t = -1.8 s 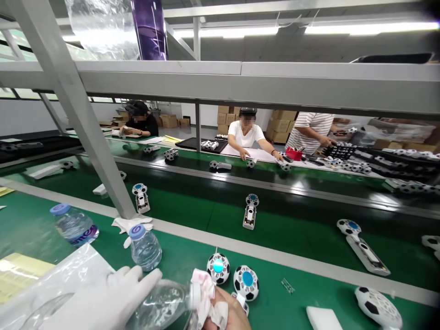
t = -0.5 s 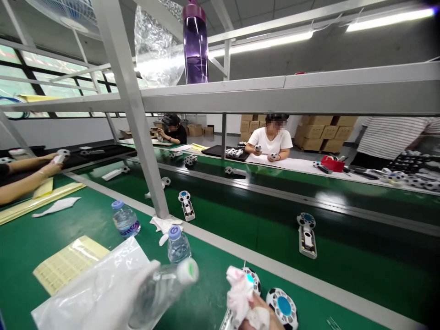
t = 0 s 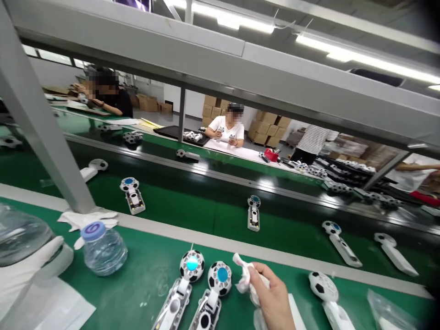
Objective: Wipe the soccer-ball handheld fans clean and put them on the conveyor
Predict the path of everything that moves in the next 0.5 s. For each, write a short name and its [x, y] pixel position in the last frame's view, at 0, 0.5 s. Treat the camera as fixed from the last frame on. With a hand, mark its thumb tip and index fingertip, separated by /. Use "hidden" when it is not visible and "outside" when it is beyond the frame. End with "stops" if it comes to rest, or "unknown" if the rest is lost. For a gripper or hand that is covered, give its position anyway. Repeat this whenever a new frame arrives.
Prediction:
white-pink wiping cloth: [247, 278] [194, 266]
soccer-ball handheld fan: [180, 293] [180, 284]
right hand: [250, 265]/[248, 273] [195, 267]/[191, 267]

